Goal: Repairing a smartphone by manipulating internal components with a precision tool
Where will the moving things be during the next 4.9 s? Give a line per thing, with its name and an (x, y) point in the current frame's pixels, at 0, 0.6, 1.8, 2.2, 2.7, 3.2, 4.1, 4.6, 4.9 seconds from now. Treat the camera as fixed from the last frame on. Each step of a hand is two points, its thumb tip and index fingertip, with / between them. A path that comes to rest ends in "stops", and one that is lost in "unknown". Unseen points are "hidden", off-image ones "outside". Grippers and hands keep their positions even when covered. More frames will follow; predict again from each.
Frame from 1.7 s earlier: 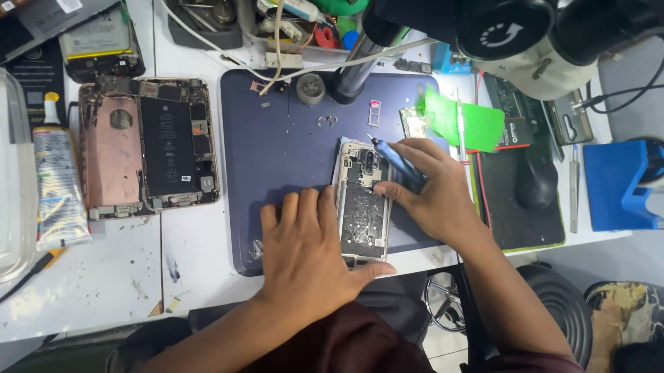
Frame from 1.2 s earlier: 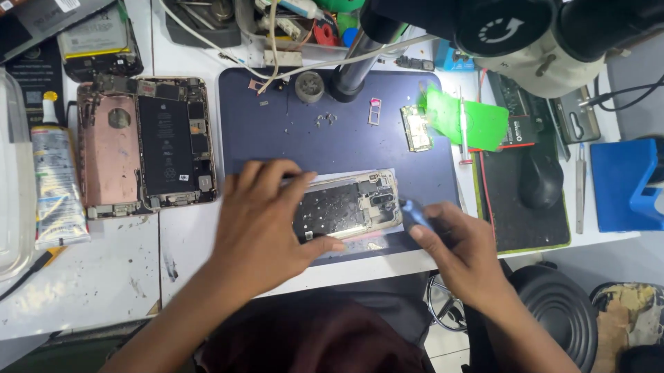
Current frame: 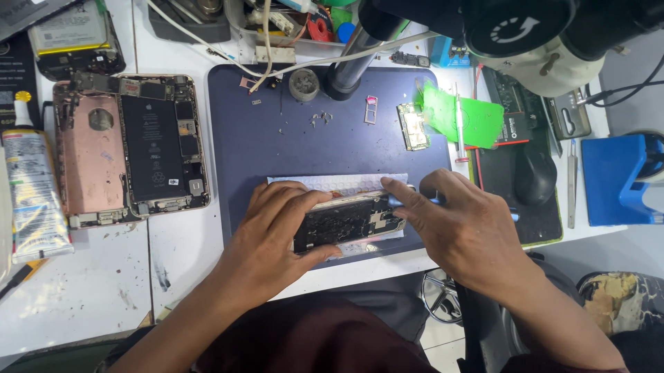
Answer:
blue-handled precision tool: (446, 207) (445, 204) (432, 205) (439, 209) (442, 209) (436, 208) (431, 208) (428, 205) (426, 207)
right hand: (401, 212)/(385, 182) (402, 210)/(384, 182) (391, 212)/(374, 182) (396, 214)/(379, 184) (404, 211)/(383, 187) (395, 212)/(377, 182) (386, 213)/(366, 188) stops

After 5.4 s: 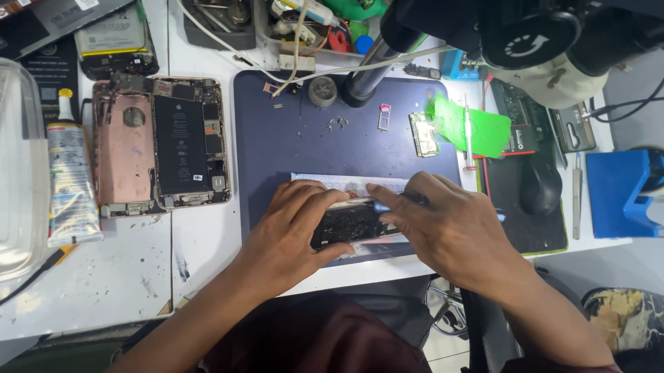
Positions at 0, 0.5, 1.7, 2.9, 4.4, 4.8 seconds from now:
blue-handled precision tool: (434, 211) (430, 212) (406, 216) (398, 214) stops
left hand: (352, 248)/(346, 197) (354, 249)/(346, 196) (351, 258)/(338, 174) (338, 231)/(323, 163) stops
right hand: (389, 218)/(372, 187) (382, 220)/(365, 188) (357, 220)/(345, 187) (356, 220)/(341, 185) (351, 219)/(333, 186) (350, 220)/(334, 184)

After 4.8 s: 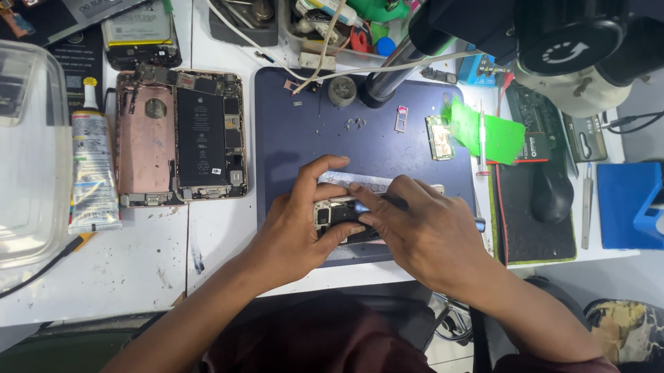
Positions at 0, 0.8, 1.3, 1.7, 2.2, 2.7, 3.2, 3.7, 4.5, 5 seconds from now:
blue-handled precision tool: (415, 214) (410, 214) (411, 214) (411, 216) (411, 214) (409, 208) (408, 208) (406, 209) (403, 207) (402, 214)

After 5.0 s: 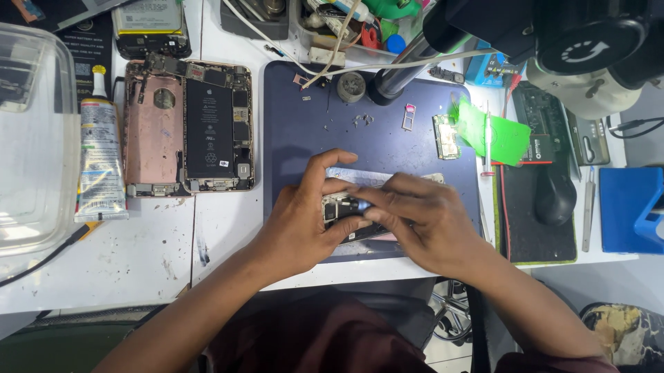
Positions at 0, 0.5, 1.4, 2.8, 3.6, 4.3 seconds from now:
blue-handled precision tool: (411, 211) (412, 208) (415, 208) (444, 195) (470, 213) hidden
left hand: (367, 223)/(351, 161) (367, 224)/(351, 160) (363, 222)/(350, 162) (368, 223)/(362, 181) (389, 199)/(383, 175) (410, 241)/(384, 265)
right hand: (369, 211)/(353, 187) (368, 211)/(354, 184) (373, 211)/(359, 185) (420, 203)/(424, 161) (441, 220)/(448, 199) (437, 254)/(432, 218)

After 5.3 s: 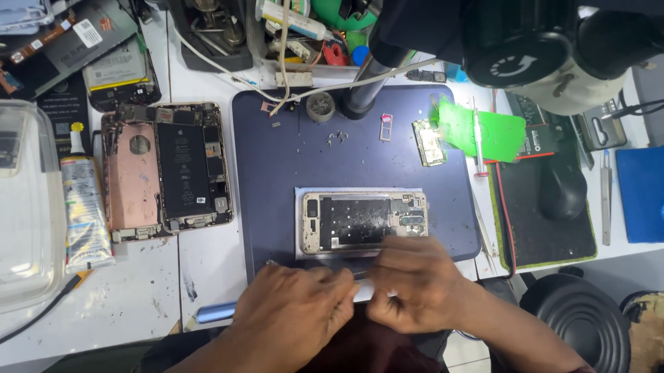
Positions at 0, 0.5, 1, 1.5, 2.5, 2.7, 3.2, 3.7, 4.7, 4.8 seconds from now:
blue-handled precision tool: (259, 304) (259, 259) (361, 226) (387, 210) (361, 205) stops
left hand: (343, 294)/(325, 302) (254, 232)/(273, 275) (321, 216)/(336, 190) (324, 252)/(298, 188) (324, 251)/(296, 189) stops
right hand: (385, 263)/(393, 269) (355, 180)/(357, 162) (356, 247)/(347, 234) (348, 216)/(328, 185) (338, 209)/(315, 183) (336, 206)/(315, 184) (337, 211)/(316, 186) (335, 210)/(312, 191) stops

